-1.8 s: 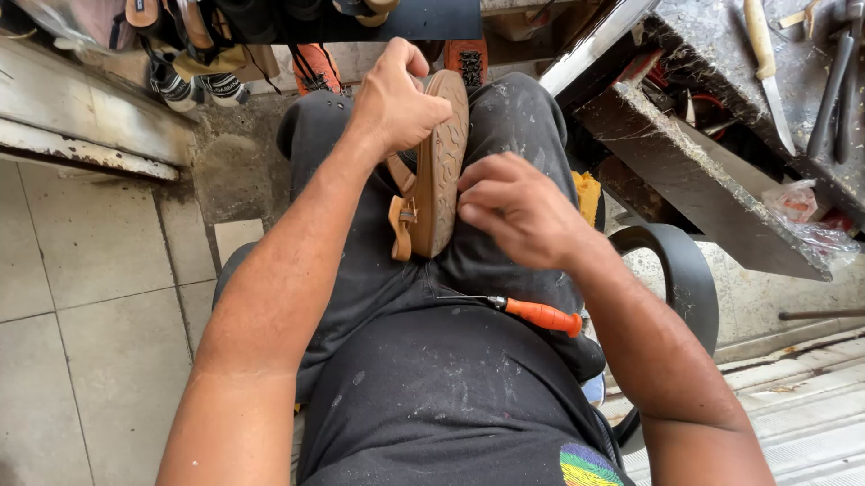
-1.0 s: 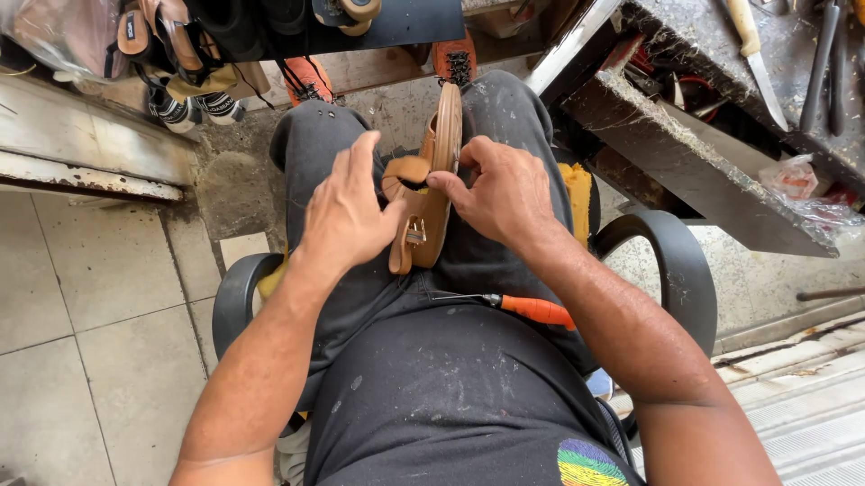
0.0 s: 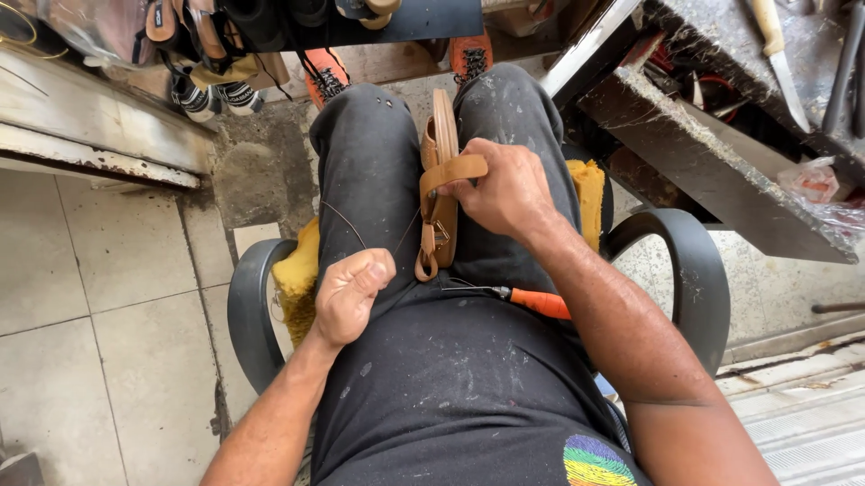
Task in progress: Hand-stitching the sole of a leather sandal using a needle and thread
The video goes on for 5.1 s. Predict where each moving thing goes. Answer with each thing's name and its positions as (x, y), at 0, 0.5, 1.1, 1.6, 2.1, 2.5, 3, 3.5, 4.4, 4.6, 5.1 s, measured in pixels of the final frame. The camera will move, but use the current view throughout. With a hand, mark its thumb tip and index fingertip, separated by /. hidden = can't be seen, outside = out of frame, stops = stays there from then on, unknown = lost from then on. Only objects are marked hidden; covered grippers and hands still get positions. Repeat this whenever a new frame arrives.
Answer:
tan leather sandal: (438, 186) (431, 137) (437, 151) (445, 166) (451, 170) (451, 171) (449, 173) (448, 172) (456, 176) (464, 185) (466, 186)
orange-handled stitching awl: (530, 300) (530, 300) (530, 300) (530, 300) (532, 297) (566, 256) (510, 218) (489, 240) (559, 220) (568, 220) (545, 199)
brown stitching thread: (354, 232) (353, 187) (361, 199) (341, 195) stops
left hand: (381, 264)/(368, 300) (465, 204)/(481, 171) (484, 220)/(479, 225) (451, 165)/(428, 108) (434, 159)/(429, 116) (434, 165)/(429, 119) (436, 167)/(425, 120) (436, 166)/(426, 119) (463, 202)/(461, 113) (474, 209)/(475, 112) (468, 204)/(480, 119)
right hand: (441, 185)/(468, 171) (456, 195)/(456, 160) (492, 156)/(484, 145) (597, 97)/(632, 35) (537, 312)/(532, 286) (568, 275)/(555, 244) (506, 234)/(502, 197) (480, 255)/(481, 216) (559, 234)/(544, 204) (576, 237)/(553, 204) (575, 213)/(540, 187)

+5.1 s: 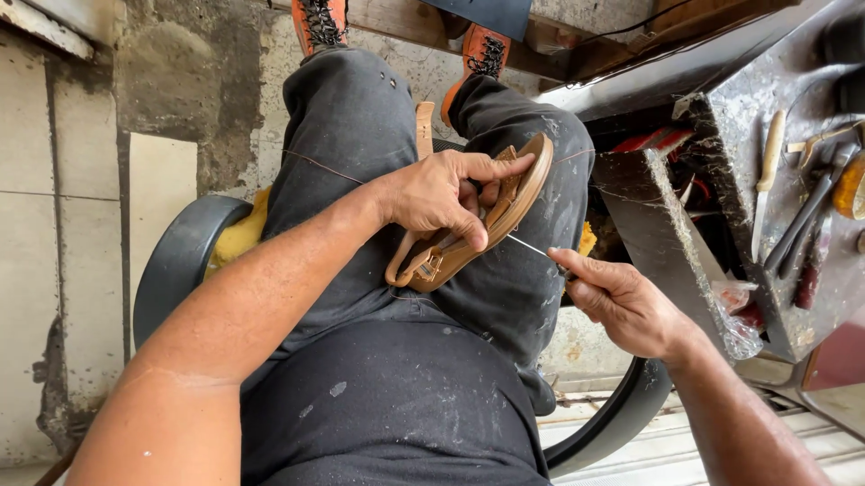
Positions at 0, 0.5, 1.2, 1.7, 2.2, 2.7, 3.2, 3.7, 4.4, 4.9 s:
orange-handled stitching awl: (562, 266) (525, 237) hidden hidden hidden hidden hidden hidden hidden hidden
brown stitching thread: (324, 166) (324, 166) (324, 166) (324, 166) (324, 166) (324, 166) (327, 173) (470, 216) (335, 205) (331, 208)
left hand: (485, 245)/(525, 156) (489, 248)/(530, 160) (485, 244)/(528, 160) (485, 244)/(527, 160) (487, 243)/(530, 159) (501, 256)/(511, 134) (480, 241)/(480, 144) (421, 230)/(431, 240) (489, 226)/(503, 212) (489, 246)/(487, 221)
right hand: (581, 287)/(557, 249) (554, 270)/(526, 234) (540, 258)/(514, 226) (534, 258)/(509, 224) (525, 254)/(502, 217) (528, 242)/(528, 231) (531, 238)/(532, 247) (530, 243)/(534, 250) (527, 234)/(528, 245) (512, 244)/(523, 235)

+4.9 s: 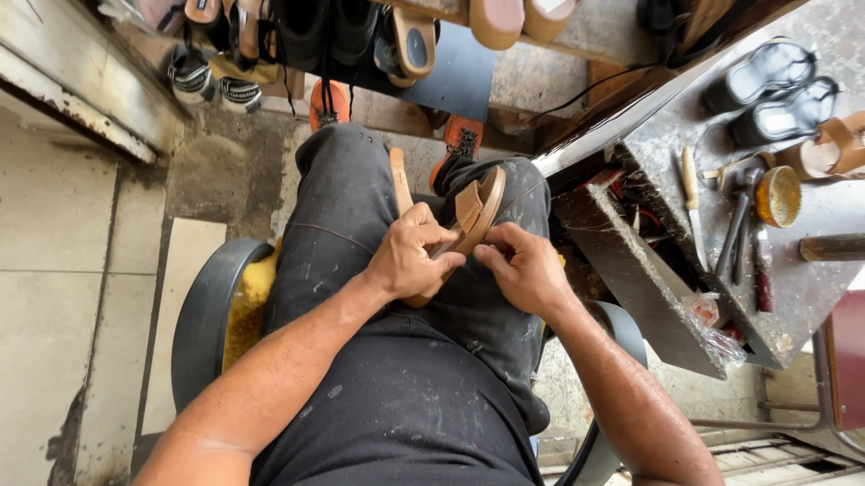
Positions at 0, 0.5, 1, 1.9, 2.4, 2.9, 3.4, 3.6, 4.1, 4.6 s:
tan leather sandal: (462, 229) (461, 223) (445, 230) (445, 229) (446, 230) (438, 231) stops
orange-handled stitching awl: hidden hidden (471, 259) (480, 354) stops
brown stitching thread: (335, 234) (339, 233) (471, 241) (471, 241) (477, 224) (477, 228) (472, 216) (481, 211) (395, 207) (465, 229)
left hand: (461, 255)/(457, 234) (470, 259)/(448, 229) (447, 244)/(437, 183) (442, 244)/(436, 188) (451, 247)/(447, 195) (440, 242)/(442, 200) (443, 242)/(429, 194) (442, 242)/(420, 194) (290, 199)/(285, 184) (242, 302)/(237, 281)
right hand: (477, 247)/(486, 242) (462, 235)/(495, 246) (473, 320)/(485, 284) (466, 272)/(479, 255) (503, 231)/(519, 225) (504, 240)/(498, 248) (479, 220)/(482, 223) (539, 231)/(534, 237) (550, 243)/(543, 259) (520, 218)/(521, 237)

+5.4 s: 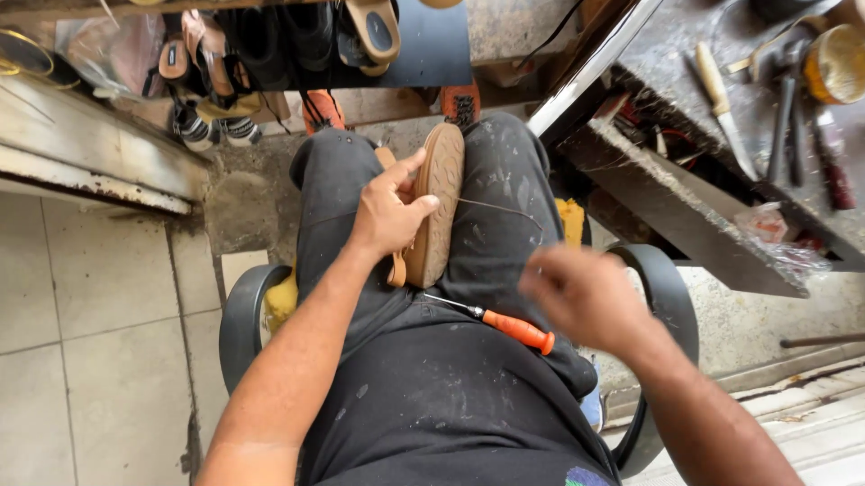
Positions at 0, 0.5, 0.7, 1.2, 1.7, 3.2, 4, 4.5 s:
tan leather sandal: (434, 205) (436, 204) (434, 205) (436, 206) (439, 210) (459, 219) (451, 228) (448, 230)
orange-handled stitching awl: (506, 324) (523, 291) (502, 259) (489, 239) (503, 234) hidden hidden hidden
brown stitching thread: (497, 208) (497, 208) (497, 208) (497, 208) hidden hidden (418, 210) (436, 212)
left hand: (431, 201)/(423, 152) (425, 199)/(417, 151) (427, 202)/(416, 153) (429, 205)/(419, 154) (433, 222)/(425, 160) (460, 247)/(482, 174) (378, 207)/(377, 207) (424, 208)/(427, 210)
right hand: (526, 281)/(528, 266) (526, 294)/(526, 299) (503, 272)/(498, 240) (493, 263)/(489, 233) (514, 257)/(489, 218) (505, 244)/(477, 225) (472, 228)/(482, 228) (469, 227)/(480, 229)

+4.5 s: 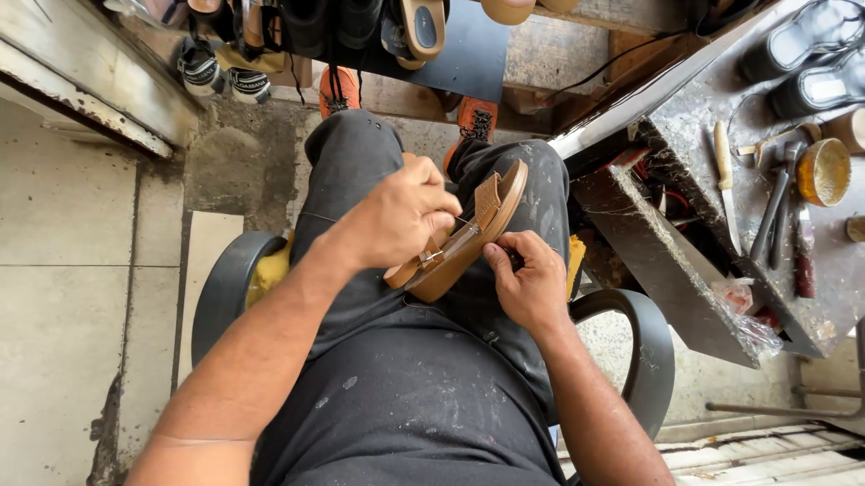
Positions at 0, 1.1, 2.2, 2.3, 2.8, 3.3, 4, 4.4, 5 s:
tan leather sandal: (468, 240) (461, 227) (451, 221) (452, 220) (442, 221) stops
orange-handled stitching awl: hidden (562, 282) (511, 356) stops
brown stitching thread: (459, 220) (344, 221) (476, 239) (484, 240) (483, 229) (490, 246) (497, 219) (507, 226) (380, 234)
left hand: (455, 213)/(457, 216) (466, 254)/(451, 212) (461, 246)/(449, 198) (463, 246)/(451, 199) (450, 241)/(435, 197) (501, 226)/(486, 222) (452, 197)/(461, 163) (437, 201)/(420, 231) (135, 255)/(126, 297)
right hand: (488, 242)/(498, 246) (479, 245)/(527, 268) (505, 244)/(515, 230) (497, 263)/(507, 244) (505, 237)/(506, 213) (500, 242)/(492, 248) (513, 237)/(513, 235) (547, 251)/(538, 258) (477, 221)/(507, 228)

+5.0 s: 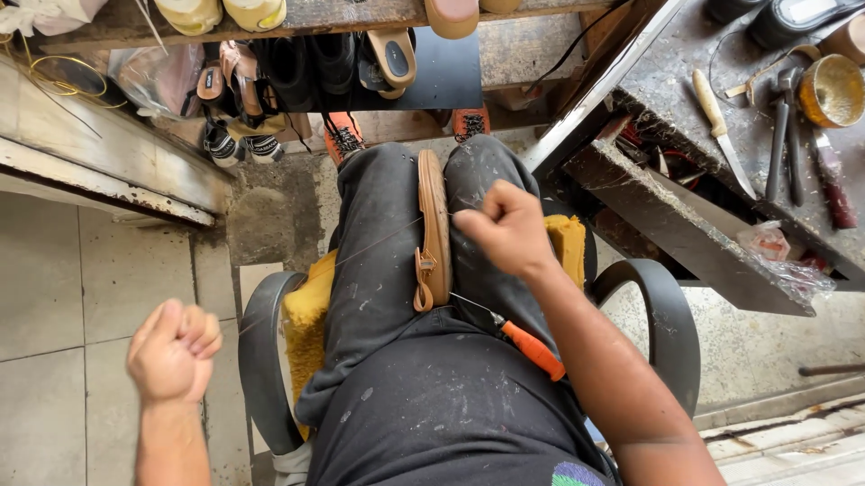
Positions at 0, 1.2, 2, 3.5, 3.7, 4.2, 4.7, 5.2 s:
tan leather sandal: (431, 232) (431, 232) (436, 216) (452, 202) (452, 201) (447, 202) (442, 186) (444, 216)
knife with pale wooden handle: (720, 132) (721, 131) (722, 127) (487, 292) (487, 288) (487, 305) (633, 295) (550, 233)
brown stitching thread: (372, 247) (497, 195) (497, 195) hidden hidden hidden hidden hidden
left hand: (183, 305)/(180, 340) (264, 272)/(247, 240) (435, 224)/(414, 173) (470, 220)/(460, 226) (468, 220)/(461, 226) (468, 244)/(455, 208) (411, 207)/(443, 178) (453, 187)/(453, 186)
right hand: (462, 218)/(492, 219) (685, 168)/(705, 152) (718, 139)/(734, 104) (478, 286)/(475, 285) (477, 280)/(477, 282) (480, 294)/(472, 295) (614, 310)/(595, 276) (555, 245)/(549, 221)

